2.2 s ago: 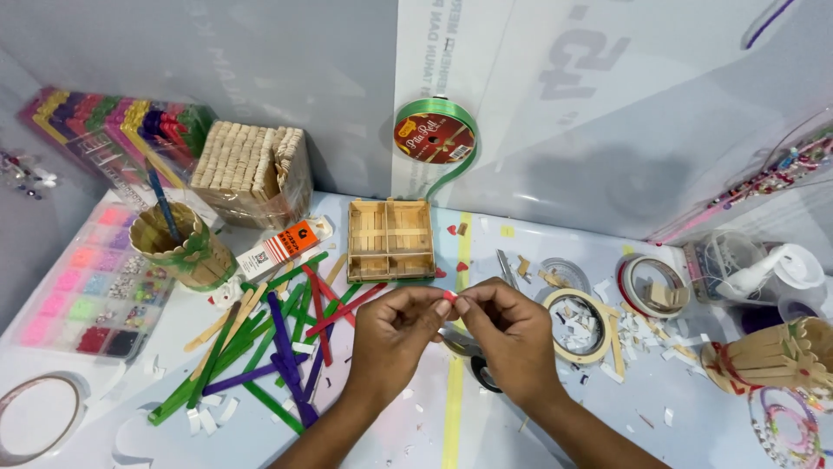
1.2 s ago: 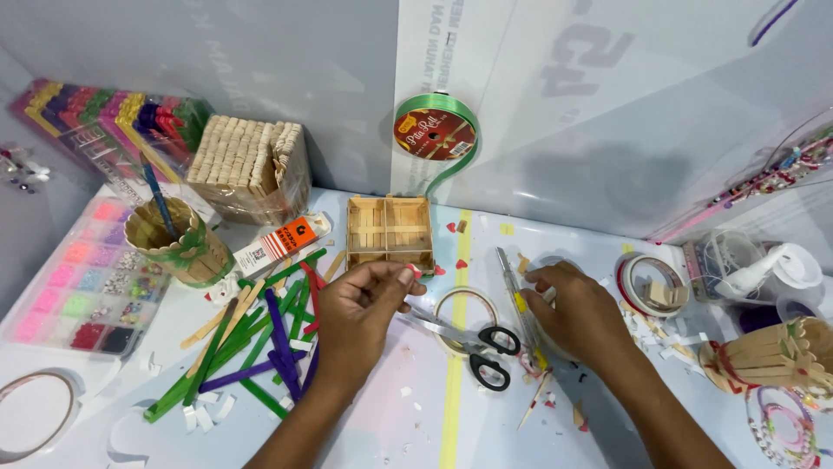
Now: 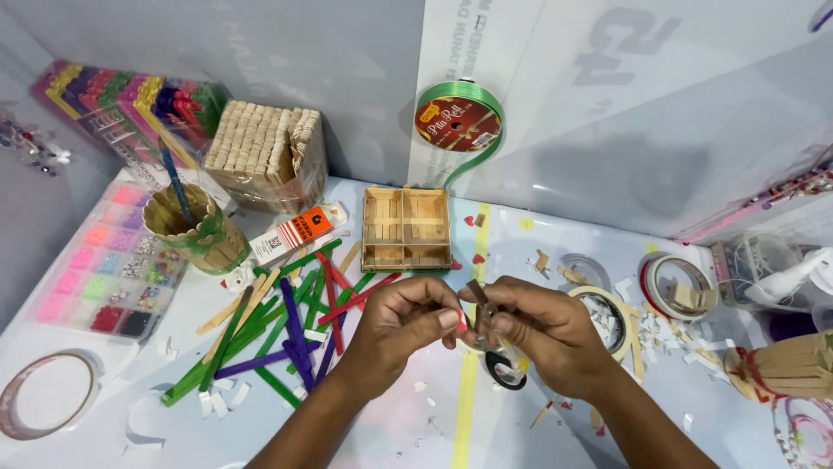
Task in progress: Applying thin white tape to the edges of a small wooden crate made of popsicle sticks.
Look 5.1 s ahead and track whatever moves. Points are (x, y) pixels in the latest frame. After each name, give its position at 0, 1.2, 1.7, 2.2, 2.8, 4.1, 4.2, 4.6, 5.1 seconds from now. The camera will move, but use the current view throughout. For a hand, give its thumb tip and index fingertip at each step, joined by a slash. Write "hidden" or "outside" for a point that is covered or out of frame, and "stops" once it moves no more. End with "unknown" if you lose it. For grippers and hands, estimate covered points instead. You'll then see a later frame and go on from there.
yellow and clear utility knife: (500, 332) (482, 330) (483, 330) (482, 329) (482, 327) stops
right hand: (495, 323)/(469, 288) (492, 338)/(471, 301) (492, 342)/(470, 304) (495, 340)/(472, 304) (493, 339)/(471, 302) (490, 341)/(469, 304) (488, 339)/(468, 302) (484, 338)/(467, 300) (482, 330)/(465, 299)

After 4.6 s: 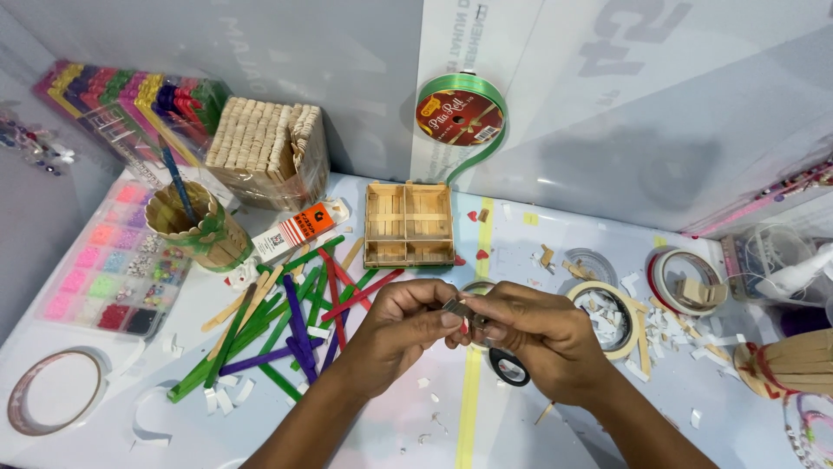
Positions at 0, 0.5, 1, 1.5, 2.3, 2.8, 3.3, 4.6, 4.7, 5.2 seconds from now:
small red heart-shaped piece: (466, 326) (465, 325) (465, 325) (465, 322) (465, 312) (504, 341) (498, 342) (423, 280) (415, 277) (439, 297)
yellow and clear utility knife: (479, 322) (477, 321) (477, 321) (487, 312) (507, 313) (508, 299) (504, 293) (405, 230) (392, 231) (432, 248)
left hand: (455, 320)/(467, 317) (455, 319)/(467, 316) (456, 319)/(468, 315) (458, 317)/(467, 322) (458, 308)/(462, 314) (499, 337)/(497, 339) (493, 341)/(483, 341) (410, 280)/(417, 290) (401, 277)/(408, 282) (431, 297)/(433, 303)
right hand: (486, 334)/(468, 296) (484, 326)/(467, 295) (484, 329)/(465, 296) (493, 320)/(478, 287) (490, 319)/(496, 293) (516, 271)/(515, 268) (549, 244)/(531, 262) (548, 430)/(552, 422) (546, 411)/(540, 428) (440, 242)/(427, 222)

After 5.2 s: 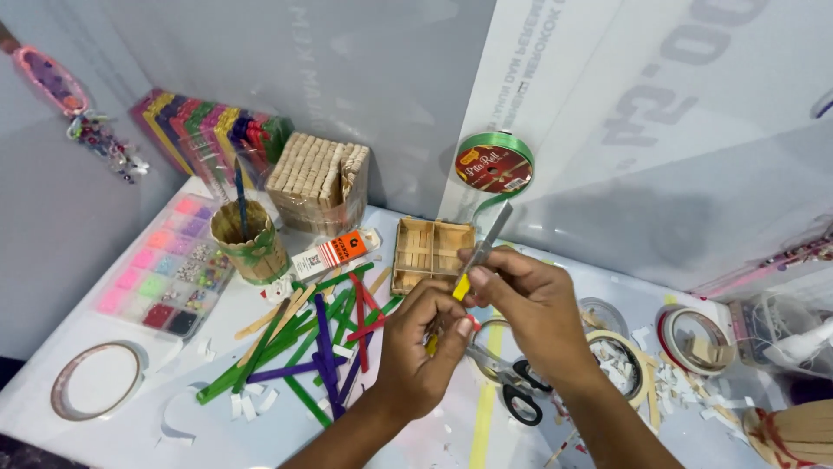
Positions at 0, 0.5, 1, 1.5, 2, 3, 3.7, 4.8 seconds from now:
small red heart-shaped piece: (471, 320) (471, 319) (468, 303) (482, 328) (483, 321) (491, 321) (482, 318) (490, 331)
yellow and clear utility knife: (466, 278) (491, 261) (520, 309) (516, 336) (542, 319) (541, 343) (540, 338) (519, 341)
left hand: (464, 319)/(464, 326) (463, 318)/(463, 321) (461, 301)/(469, 304) (476, 323)/(485, 329) (475, 319)/(482, 318) (483, 322)/(486, 324) (477, 320)/(485, 318) (482, 333)/(493, 343)
right hand: (473, 273)/(461, 255) (484, 269)/(470, 248) (518, 320)/(504, 292) (535, 327)/(512, 321) (548, 331)/(526, 300) (496, 335)/(500, 329) (544, 347)/(506, 301) (511, 350)/(502, 302)

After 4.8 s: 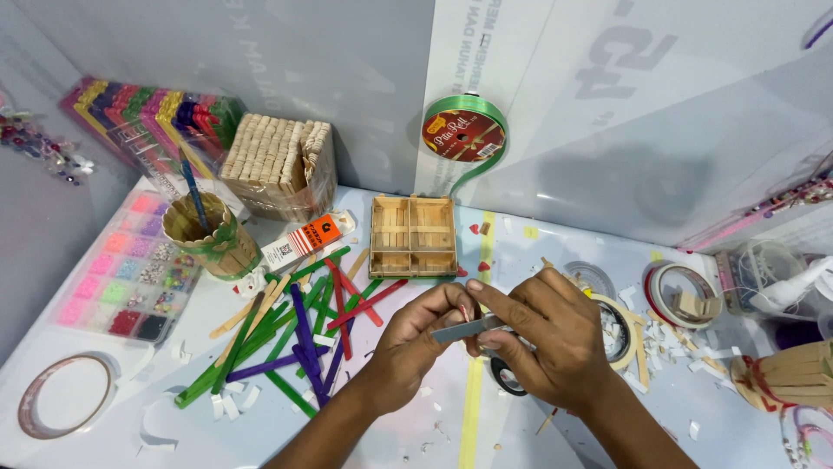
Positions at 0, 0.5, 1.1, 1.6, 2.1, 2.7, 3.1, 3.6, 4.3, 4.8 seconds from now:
small red heart-shaped piece: (466, 313) (466, 313) (473, 319) (473, 319) (472, 316) (462, 296) (446, 284) (439, 277) stops
yellow and clear utility knife: (496, 322) (496, 321) (505, 323) (504, 324) (506, 323) (521, 303) (522, 333) (550, 335) (603, 452) (596, 434)
left hand: (456, 317)/(470, 325) (463, 318)/(471, 324) (467, 322)/(471, 327) (468, 324)/(472, 329) (465, 323)/(475, 325) (456, 297)/(460, 300) (443, 289)/(449, 293) (432, 283)/(440, 277) (442, 287)/(443, 274) (441, 284)/(441, 272)
right hand: (488, 332)/(476, 282) (489, 331)/(476, 282) (489, 338)/(475, 288) (488, 336)/(472, 286) (491, 332)/(477, 283) (520, 290)/(493, 276) (500, 296)/(474, 292) (506, 326)/(497, 334) (552, 371)/(543, 380) (568, 274)/(560, 275)

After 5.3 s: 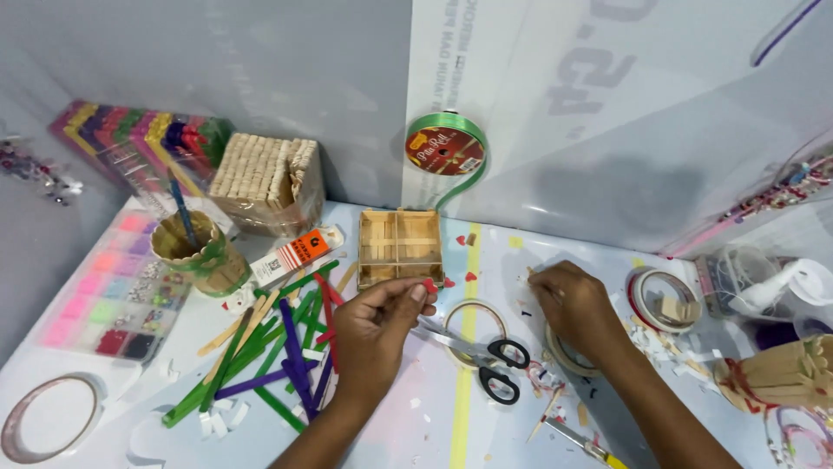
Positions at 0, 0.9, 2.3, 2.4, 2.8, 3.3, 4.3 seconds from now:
small red heart-shaped piece: (428, 287) (438, 299) (437, 322) (435, 319) (438, 316) (447, 335) (444, 337)
yellow and clear utility knife: (588, 446) (588, 446) (588, 446) (588, 446) (582, 440) (515, 379) (477, 335)
left hand: (419, 293)/(424, 280) (432, 300)/(442, 296) (432, 316)/(442, 329) (430, 314)/(437, 327) (431, 312)/(442, 324) (442, 329)/(450, 339) (441, 332)/(450, 340)
right hand: (536, 290)/(529, 282) (442, 310)/(442, 302) (567, 437)/(575, 430) (569, 434)/(574, 432) (575, 418)/(583, 428) (526, 360)/(522, 360) (477, 342)/(465, 332)

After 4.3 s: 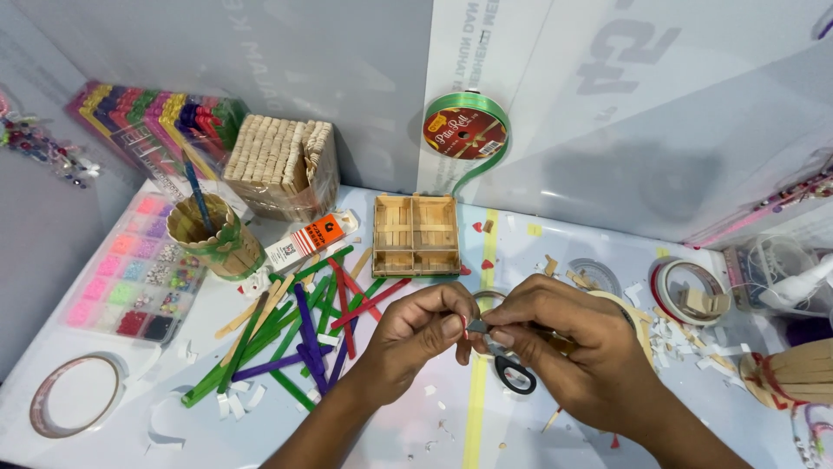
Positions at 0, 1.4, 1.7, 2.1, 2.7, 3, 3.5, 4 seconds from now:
small red heart-shaped piece: (463, 326) (464, 325) (464, 324) (463, 322) (465, 324) (466, 328) (463, 303) (467, 293)
yellow and clear utility knife: (540, 337) (542, 338) (541, 337) (541, 334) (540, 336) (540, 337) (528, 329) (521, 361)
left hand: (460, 321)/(470, 329) (459, 321)/(470, 331) (459, 320)/(468, 329) (459, 318)/(469, 327) (461, 320)/(468, 329) (463, 324)/(472, 332) (457, 304)/(462, 302) (461, 296)/(461, 295)
right hand: (499, 332)/(487, 321) (498, 332)/(485, 324) (495, 332)/(482, 321) (494, 331)/(481, 319) (497, 337)/(481, 324) (498, 340)/(483, 331) (502, 332)/(488, 314) (472, 301)/(471, 308)

